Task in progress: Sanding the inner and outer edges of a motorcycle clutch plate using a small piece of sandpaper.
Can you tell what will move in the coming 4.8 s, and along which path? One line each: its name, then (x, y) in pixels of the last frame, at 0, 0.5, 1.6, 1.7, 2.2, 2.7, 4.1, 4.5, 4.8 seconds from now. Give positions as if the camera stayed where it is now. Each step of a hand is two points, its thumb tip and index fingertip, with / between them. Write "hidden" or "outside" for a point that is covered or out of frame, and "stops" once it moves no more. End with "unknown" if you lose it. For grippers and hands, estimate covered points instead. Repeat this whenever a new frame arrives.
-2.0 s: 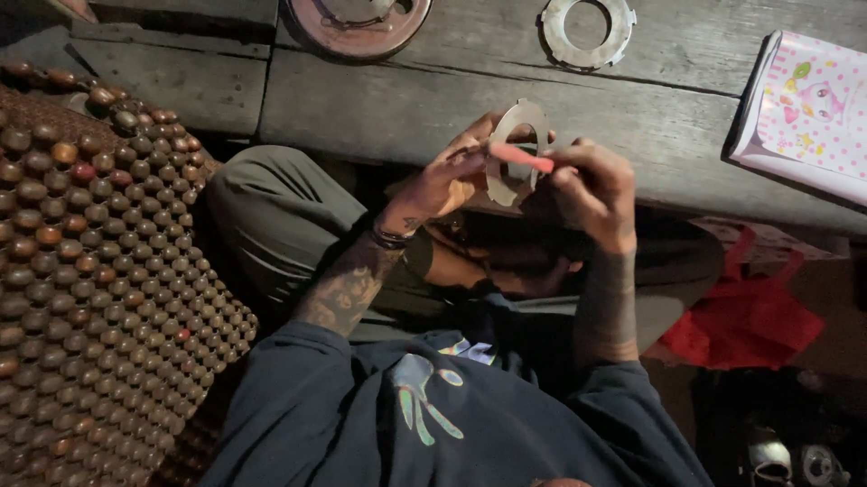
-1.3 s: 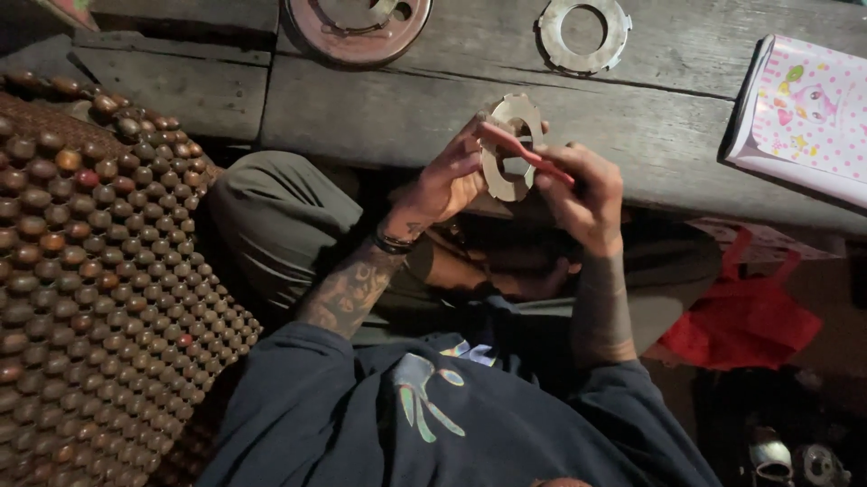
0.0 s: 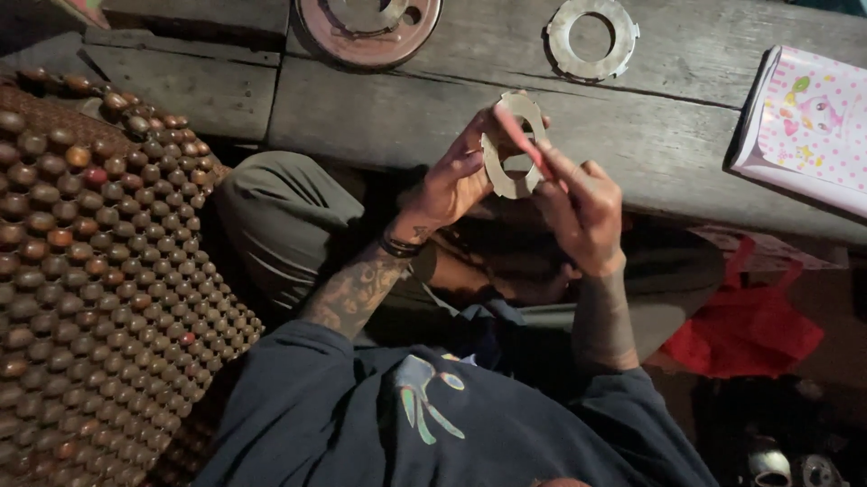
small red-handled brush: (532, 153) (528, 157) (551, 136) (556, 136) (529, 163) (537, 156) (529, 148) (524, 153) (550, 132)
left hand: (476, 154)/(515, 107) (478, 153)/(511, 101) (474, 160)/(506, 108) (475, 161)/(509, 109) (475, 150)/(517, 110) (466, 151)/(503, 127) (443, 118)/(514, 103) (452, 150)/(501, 129) (462, 150)/(518, 132)
right hand: (540, 184)/(541, 143) (542, 187)/(540, 147) (560, 172)/(557, 135) (561, 171)/(558, 135) (544, 189)/(540, 150) (547, 184)/(543, 147) (539, 179)/(540, 139) (533, 181)/(532, 142) (551, 169)/(554, 133)

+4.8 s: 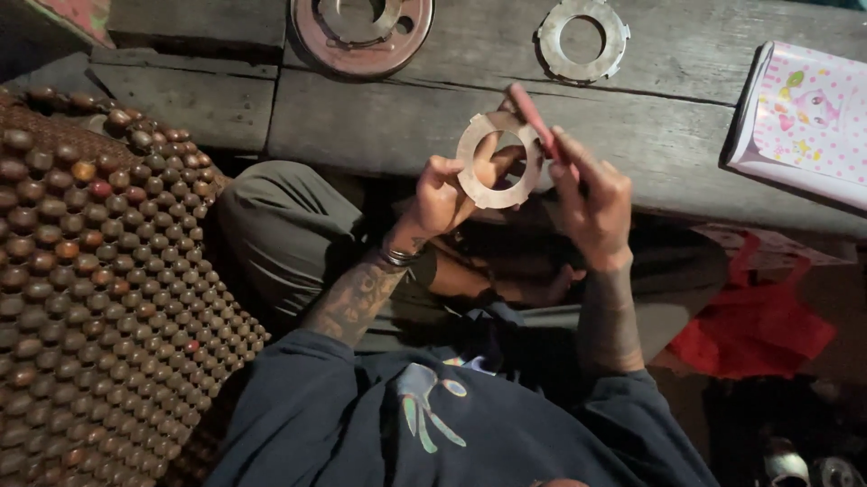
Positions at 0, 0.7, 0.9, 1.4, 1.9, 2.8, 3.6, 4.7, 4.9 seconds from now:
metal clutch plate ring: (499, 160) (493, 159) (493, 165) (493, 163) (497, 158) (505, 158) (495, 150) (517, 172) (516, 173)
small red-handled brush: (545, 135) (543, 140) (513, 168) (529, 148) (548, 139) (521, 158) (519, 156) (546, 167) (571, 142)
left hand: (457, 156)/(513, 137) (436, 142)/(509, 116) (432, 134)/(525, 120) (439, 142)/(507, 121) (448, 138)/(524, 124) (451, 155)/(482, 166) (442, 128)/(528, 126) (477, 183)/(511, 135) (482, 185)/(521, 133)
right hand: (547, 172)/(548, 136) (548, 178)/(551, 140) (525, 192)/(524, 153) (538, 181)/(537, 141) (547, 175)/(549, 137) (530, 190)/(528, 153) (532, 188)/(532, 149) (558, 177)/(552, 145) (580, 156)/(573, 130)

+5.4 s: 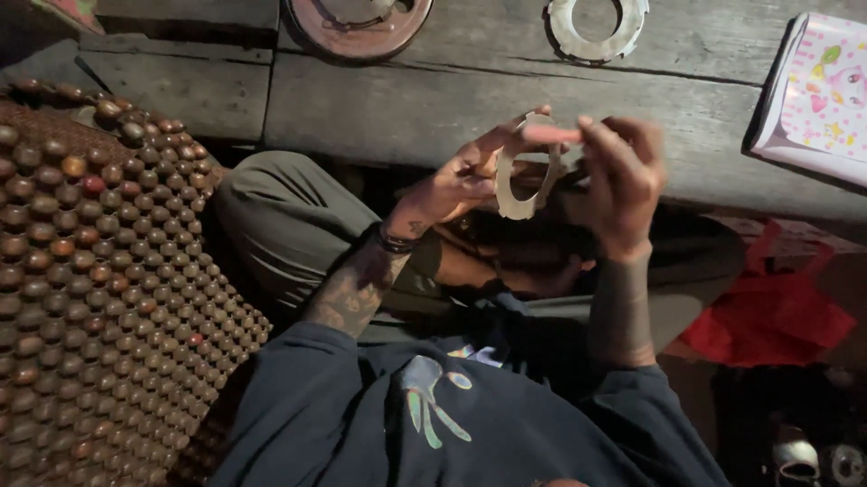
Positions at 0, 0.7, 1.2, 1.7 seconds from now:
small red-handled brush: (573, 135) (577, 131) (548, 152) (578, 130)
right hand: (583, 144)/(576, 120) (582, 144)/(575, 120) (563, 154)/(557, 130) (585, 147)/(578, 119)

